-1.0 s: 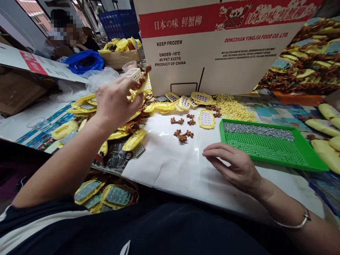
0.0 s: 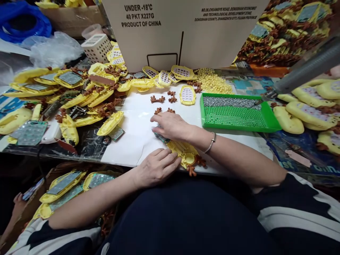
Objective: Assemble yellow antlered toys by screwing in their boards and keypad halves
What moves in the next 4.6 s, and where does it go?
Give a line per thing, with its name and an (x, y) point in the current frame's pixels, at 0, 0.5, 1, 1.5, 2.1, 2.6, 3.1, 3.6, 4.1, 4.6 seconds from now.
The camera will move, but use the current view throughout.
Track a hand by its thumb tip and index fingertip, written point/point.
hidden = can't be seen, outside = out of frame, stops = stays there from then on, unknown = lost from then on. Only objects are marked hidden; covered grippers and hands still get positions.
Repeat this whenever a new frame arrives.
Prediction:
green and brown circuit board: (161, 136) (176, 132) (187, 169) (172, 154) (181, 148) (178, 147) (175, 147) (172, 148) (173, 136) (211, 137)
small round wired speaker: hidden (162, 136) (163, 143) (174, 134) (204, 151) (201, 149) (193, 158) (191, 158) (194, 153) (193, 153)
left hand: (177, 166)/(181, 161) (179, 161)/(178, 154) (179, 161)/(185, 159) (176, 154)/(181, 151) (188, 148)/(190, 148) (183, 148)/(186, 147) (177, 148)/(179, 148) (177, 149)/(179, 149) (181, 138)/(177, 128) (193, 154)/(188, 137)
right hand: (154, 129)/(152, 124) (173, 128)/(175, 127) (165, 133)/(164, 135) (175, 131)/(172, 133) (208, 155)/(203, 153) (202, 146)/(200, 148) (194, 158)/(191, 157) (192, 159)/(195, 161) (181, 161)/(184, 138) (206, 140)/(203, 142)

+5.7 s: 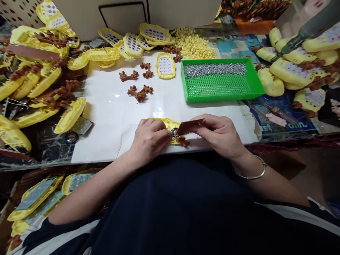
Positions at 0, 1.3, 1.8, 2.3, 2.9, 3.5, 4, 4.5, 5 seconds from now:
yellow toy back shell with brown antlers: (169, 131) (166, 129) (165, 130) (166, 130) (171, 135) (174, 136) (174, 136) (172, 132) (171, 132)
green and brown circuit board: (191, 127) (174, 120) (169, 122) (169, 123) (170, 132) (172, 136) (172, 135) (170, 131) (170, 130)
left hand: (171, 133)/(169, 138) (171, 139)/(171, 137) (168, 141)/(169, 140) (164, 142)/(170, 137) (168, 144)/(155, 107) (177, 146)/(158, 109) (176, 145)/(160, 110) (175, 141)/(159, 106) (175, 142)/(160, 106)
right hand: (188, 125)/(186, 128) (176, 118)/(165, 103) (171, 120)/(160, 110) (170, 121)/(167, 119) (168, 126)/(163, 122) (173, 144)/(168, 132) (173, 143)/(168, 132) (172, 138)/(168, 126) (173, 137)/(167, 127)

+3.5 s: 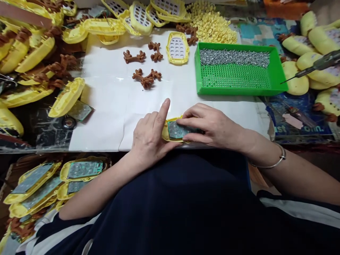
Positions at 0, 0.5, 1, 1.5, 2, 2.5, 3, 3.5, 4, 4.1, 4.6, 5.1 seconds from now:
yellow toy back shell with brown antlers: (181, 130) (180, 129) (179, 124) (178, 122) (181, 125) (195, 120) (197, 120) (195, 121) (196, 120) (195, 121) (192, 121) (191, 120)
green and brown circuit board: (181, 130) (181, 129) (179, 124) (179, 123) (183, 122) (195, 119) (199, 120) (197, 121) (198, 120) (198, 121) (194, 121) (193, 121)
gray electric screwdriver: (328, 60) (328, 60) (328, 60) (328, 60) (328, 60) (328, 60) hidden outside outside outside outside (312, 35)
left hand: (187, 142)/(170, 97) (185, 141)/(172, 99) (184, 136)/(171, 94) (185, 137)/(173, 95) (182, 135)/(188, 120) (195, 127)/(197, 124) (195, 125)/(200, 125) (192, 128)/(198, 125) (194, 127)/(198, 128) (194, 128)/(197, 128) (192, 128)/(194, 130) (191, 129)/(193, 128)
right hand: (182, 139)/(176, 126) (182, 138)/(177, 125) (182, 132)/(176, 119) (182, 131)/(176, 120) (182, 127)/(176, 115) unknown

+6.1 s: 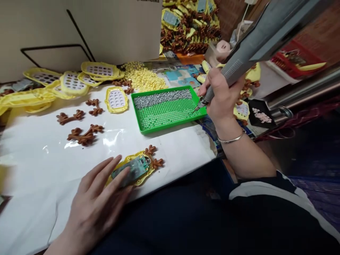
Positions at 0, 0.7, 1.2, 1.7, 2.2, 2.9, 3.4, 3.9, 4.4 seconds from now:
yellow toy back shell with brown antlers: (133, 171) (152, 160) (152, 161) (143, 166) (134, 173) (132, 174) (133, 174) (115, 178) (115, 178)
green and brown circuit board: (131, 171) (150, 160) (151, 160) (144, 163) (133, 170) (131, 172) (134, 170) (115, 176) (115, 176)
gray electric screwdriver: (255, 44) (248, 52) (247, 54) (205, 94) (150, 148) (148, 150) (180, 118) (228, 63) (261, 41)
left hand: (125, 184)/(129, 169) (140, 175)/(145, 164) (141, 174)/(147, 163) (142, 177)/(126, 148) (143, 179)/(124, 147) (141, 178)/(130, 152) (138, 180)/(113, 151) (97, 165)/(97, 144) (111, 103)/(116, 100)
right hand: (209, 69)/(215, 70) (209, 75)/(213, 71) (208, 75)/(212, 75) (172, 81)/(188, 92) (89, 199)/(102, 150) (93, 202)/(102, 168) unknown

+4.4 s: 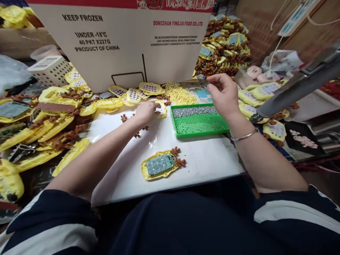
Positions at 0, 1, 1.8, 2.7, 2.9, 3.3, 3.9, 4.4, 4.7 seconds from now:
yellow toy front shell with keypad holes: (159, 108) (158, 101) (136, 118) (148, 157) (150, 161) (155, 165) (150, 162) (153, 164) (153, 164)
white rubber keypad: hidden hidden (169, 91) (154, 134) (156, 147) (150, 167) (144, 165) (153, 149) (145, 160)
left hand: (157, 111)/(159, 109) (162, 106)/(164, 111) (127, 109)/(127, 109) (120, 147)/(141, 137) (124, 148)/(142, 135) (134, 147)/(152, 138) (128, 148)/(146, 138) (127, 147)/(147, 137) (126, 147)/(144, 144)
right hand: (207, 86)/(204, 82) (171, 83)/(173, 82) (167, 87)/(169, 84) (166, 135)/(156, 135) (168, 147)/(157, 147) (152, 162)/(146, 160) (144, 183)/(143, 161) (161, 148)/(158, 150) (156, 167)/(149, 164)

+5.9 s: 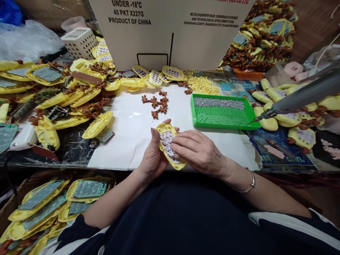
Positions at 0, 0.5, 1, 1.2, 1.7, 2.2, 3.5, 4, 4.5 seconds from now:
yellow toy back shell with brown antlers: (183, 145) (183, 145) (183, 145) (183, 145) (183, 145) hidden hidden (177, 147) (180, 156)
green and brown circuit board: (180, 145) (180, 145) (180, 145) (180, 145) (180, 145) hidden hidden (176, 146) (178, 155)
yellow toy front shell with keypad holes: (171, 146) (164, 141) (156, 136) (157, 136) (155, 133) (163, 139) (161, 137) (156, 137) (161, 150)
white rubber keypad: (169, 144) (162, 139) (156, 133) (156, 133) (155, 131) (162, 137) (160, 136) (156, 136) (161, 148)
small yellow button piece: hidden hidden hidden hidden (175, 108) (166, 151) (168, 149) (158, 150) (165, 161)
left hand: (155, 122)/(170, 122) (144, 120)/(164, 118) (142, 117)/(159, 116) (144, 117)/(160, 116) (138, 115)/(156, 113) (145, 118)/(163, 120) (136, 121)/(159, 109) (145, 116)/(162, 118) (145, 130)/(163, 131)
right hand: (173, 155)/(171, 148) (173, 149)/(162, 143) (188, 85)/(189, 84) (191, 87)/(190, 87) (172, 101)/(172, 105) (167, 149)/(163, 147) (174, 158)/(164, 156) (197, 153)/(198, 149) (188, 148)/(176, 137)

